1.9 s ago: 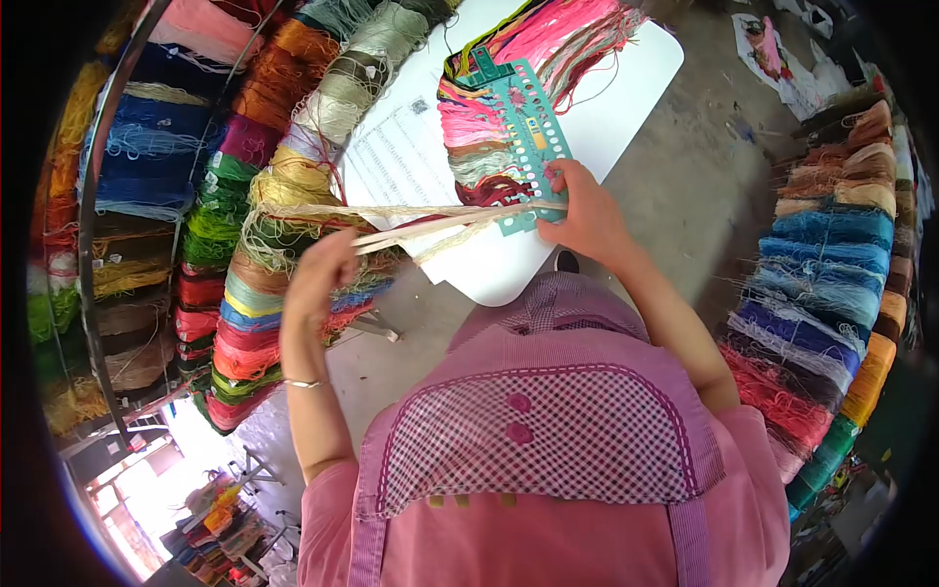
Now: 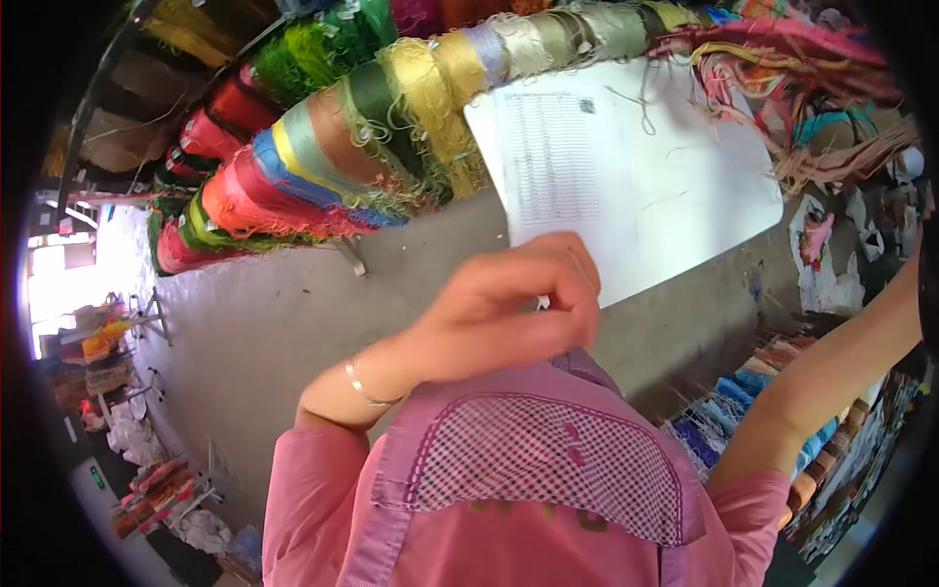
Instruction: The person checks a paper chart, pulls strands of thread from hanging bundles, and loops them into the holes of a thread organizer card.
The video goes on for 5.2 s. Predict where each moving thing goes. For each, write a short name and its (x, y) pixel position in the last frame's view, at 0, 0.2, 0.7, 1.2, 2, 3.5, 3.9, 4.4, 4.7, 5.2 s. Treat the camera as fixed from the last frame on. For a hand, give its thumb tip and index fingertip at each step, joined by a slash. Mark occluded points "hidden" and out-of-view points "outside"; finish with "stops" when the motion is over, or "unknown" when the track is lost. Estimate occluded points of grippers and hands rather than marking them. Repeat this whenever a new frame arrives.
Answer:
teal thread organizer cards with threads: (839, 126) (843, 177) (734, 210) (727, 213) (746, 183) (698, 148) (695, 166) stops
cream thread strand: (836, 164) (748, 163) (655, 207) (647, 211) (673, 182) hidden hidden hidden hidden hidden
left hand: (577, 346)/(578, 341) outside outside unknown

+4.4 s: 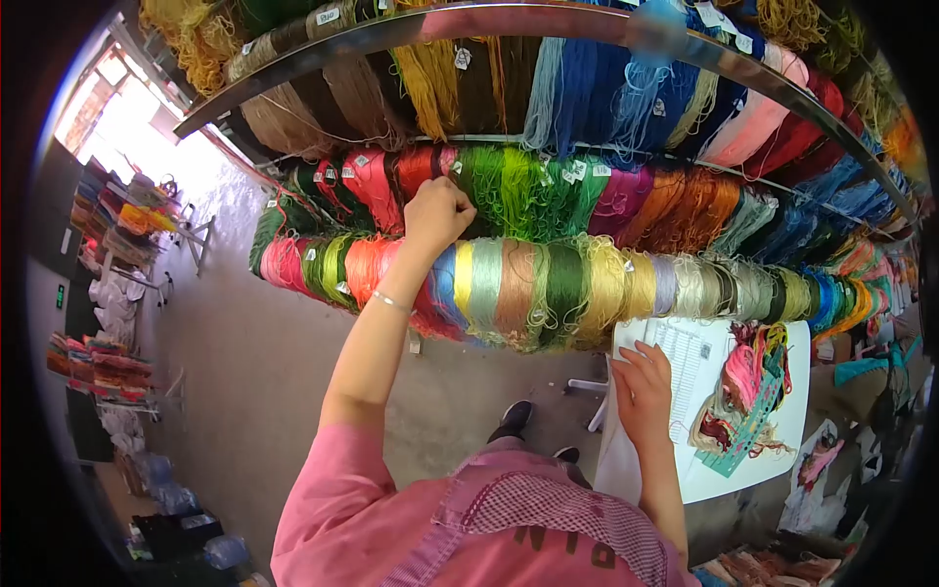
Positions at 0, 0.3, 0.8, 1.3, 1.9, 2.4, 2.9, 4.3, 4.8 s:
green thread strand: hidden hidden (466, 207) (480, 203) (480, 177) (486, 199) (687, 364) (726, 478) (720, 475)
left hand: (470, 206)/(467, 206) (485, 174)/(477, 164) (480, 206)/(474, 210) (486, 225)/(479, 226) (488, 183)/(496, 185) (480, 177)/(484, 187) (464, 184)/(458, 176) (704, 459)/(701, 459) (706, 475)/(709, 471)
right hand: (620, 374)/(619, 364) (592, 361)/(590, 350) (551, 301)/(550, 289) (501, 196)/(496, 201) (503, 199)/(501, 197) (511, 208)/(515, 203) (816, 456)/(815, 454) (702, 468)/(712, 462) (696, 461)/(728, 446)

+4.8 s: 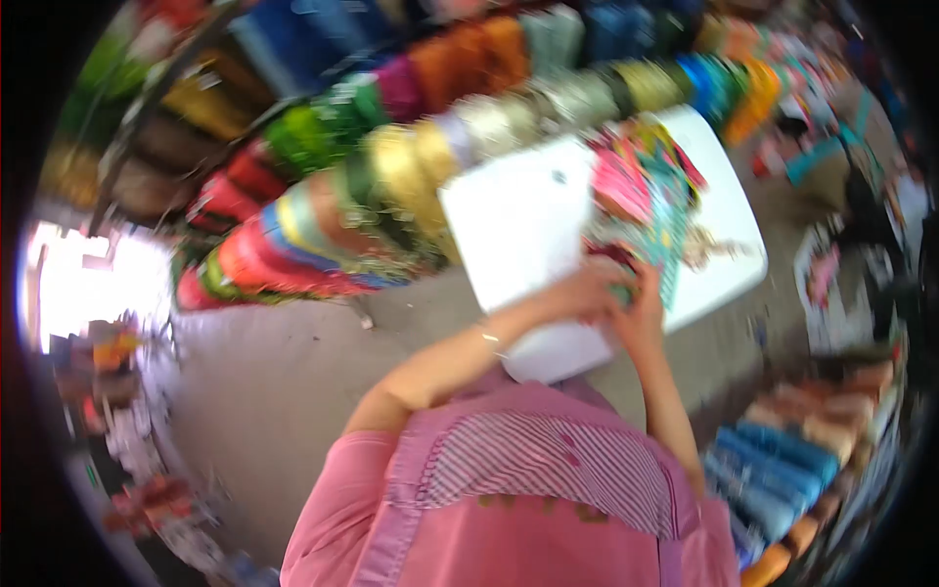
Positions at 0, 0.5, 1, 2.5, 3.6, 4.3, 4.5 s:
green thread strand: (621, 291) (424, 262) (478, 266) (503, 274) stops
green thread strand: hidden hidden hidden (273, 166) (384, 164) (663, 325) (652, 311)
left hand: (618, 302)/(626, 297) (302, 231)/(301, 235) (279, 142)/(275, 146) (266, 164)/(271, 164) (270, 166)/(277, 171) (289, 129)/(290, 138) (287, 132)/(291, 141)
right hand: (608, 292)/(636, 260) (604, 300)/(621, 265) (534, 272)/(535, 250) (379, 237)/(377, 231) (510, 196)/(515, 200) (805, 373)/(805, 360) (783, 348)/(780, 333)

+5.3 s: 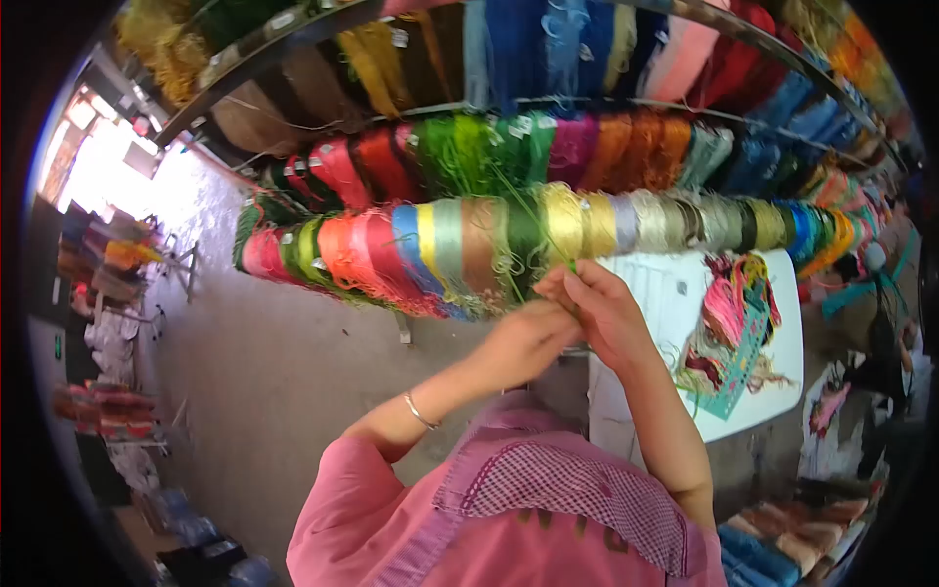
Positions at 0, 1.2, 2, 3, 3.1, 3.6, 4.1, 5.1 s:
green thread strand: (550, 249) (611, 287) (836, 472) (722, 435) (717, 444) (658, 392) (653, 390) (690, 325)
left hand: (565, 334)/(570, 330) (569, 242)/(587, 251) (417, 446)/(412, 451) (712, 408)/(711, 412) (705, 390)/(703, 394) (712, 400)/(707, 407) (715, 403)/(710, 409) (557, 202)/(565, 189)
right hand: (571, 277)/(545, 267) (621, 272)/(601, 274) unknown

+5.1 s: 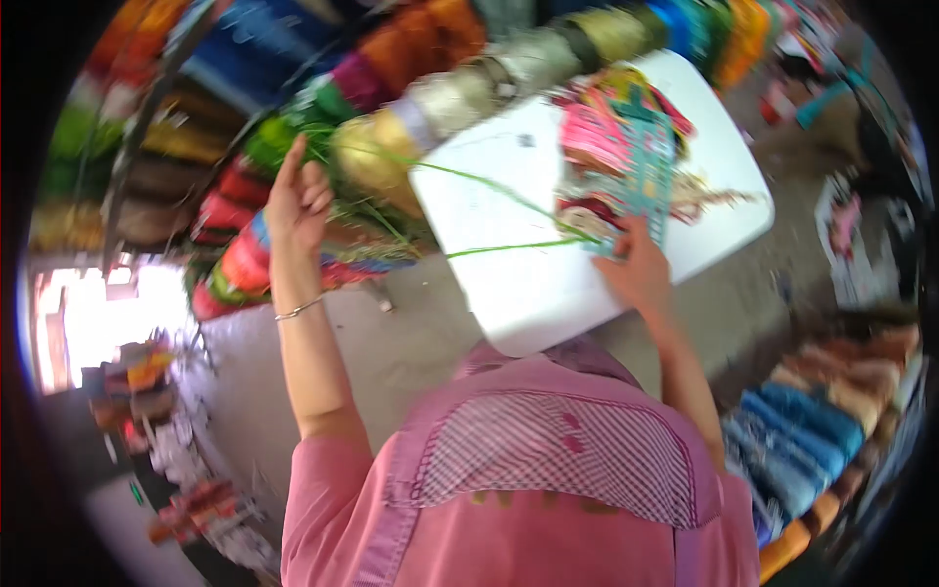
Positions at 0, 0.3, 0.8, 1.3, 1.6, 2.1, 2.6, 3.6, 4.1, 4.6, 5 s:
teal thread organizer cards with threads: (647, 176) (646, 189) (646, 189) (646, 189) (646, 189) (646, 189) (650, 191) (646, 185) (625, 186) outside (611, 139)
dark green clip: (637, 107) (637, 107) (637, 107) (637, 107) (637, 107) (637, 107) (637, 107) (637, 107) (714, 88) (792, 77) (634, 257)
green thread strand: (469, 178) (373, 224) (421, 274) (523, 198) (523, 198) (523, 198) (523, 198) (523, 198) (455, 196) hidden hidden
green thread strand: hidden hidden (591, 69) (880, 247) (827, 246) (629, 250) (627, 253) (473, 198) (471, 199) hidden hidden
left hand: (293, 152)/(306, 136) (312, 134)/(346, 94) (283, 68)/(284, 74) (448, 69)/(458, 81) (563, 223)/(572, 230) (616, 252)/(622, 251) (604, 249)/(609, 247) (310, 162)/(300, 145) (519, 308)/(529, 283) (546, 290)/(543, 250) (612, 196)/(628, 201)
right hand: (602, 258)/(623, 227) (429, 205)/(428, 179) (800, 109)/(793, 111) unknown

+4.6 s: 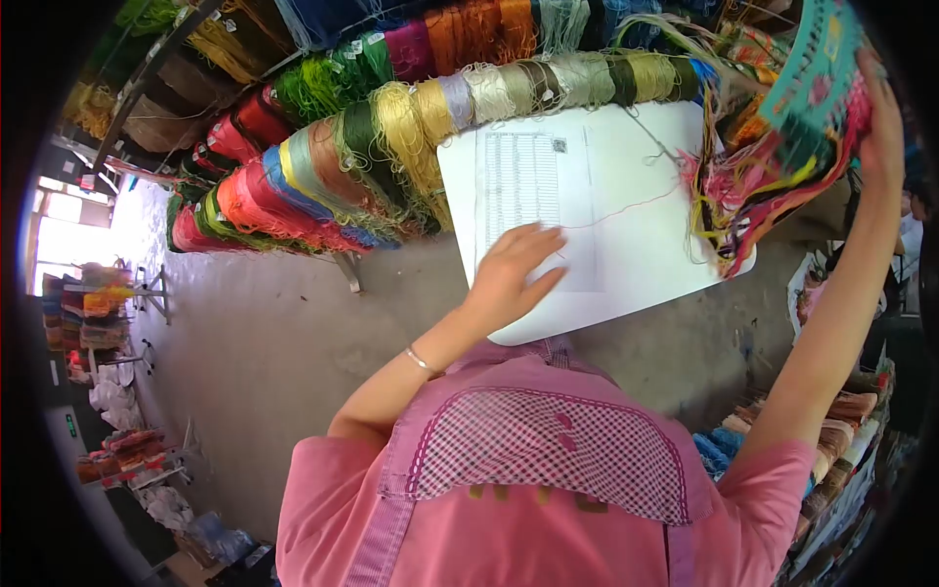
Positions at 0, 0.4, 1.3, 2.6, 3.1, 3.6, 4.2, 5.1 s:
teal thread organizer cards with threads: (814, 70) (637, 160) (607, 141) (629, 206) (632, 205) (631, 211) (620, 157) (648, 167)
dark green clip: (800, 144) (636, 268) (666, 295) (629, 238) (635, 231) (639, 233) (665, 276) (645, 266)
left hand: (557, 278)/(563, 239) (641, 200)/(650, 211) (618, 177)/(621, 180) (606, 219)/(613, 209) (615, 226)/(624, 217) (620, 239)/(625, 216) (632, 183)/(623, 157) (659, 210)/(648, 183)

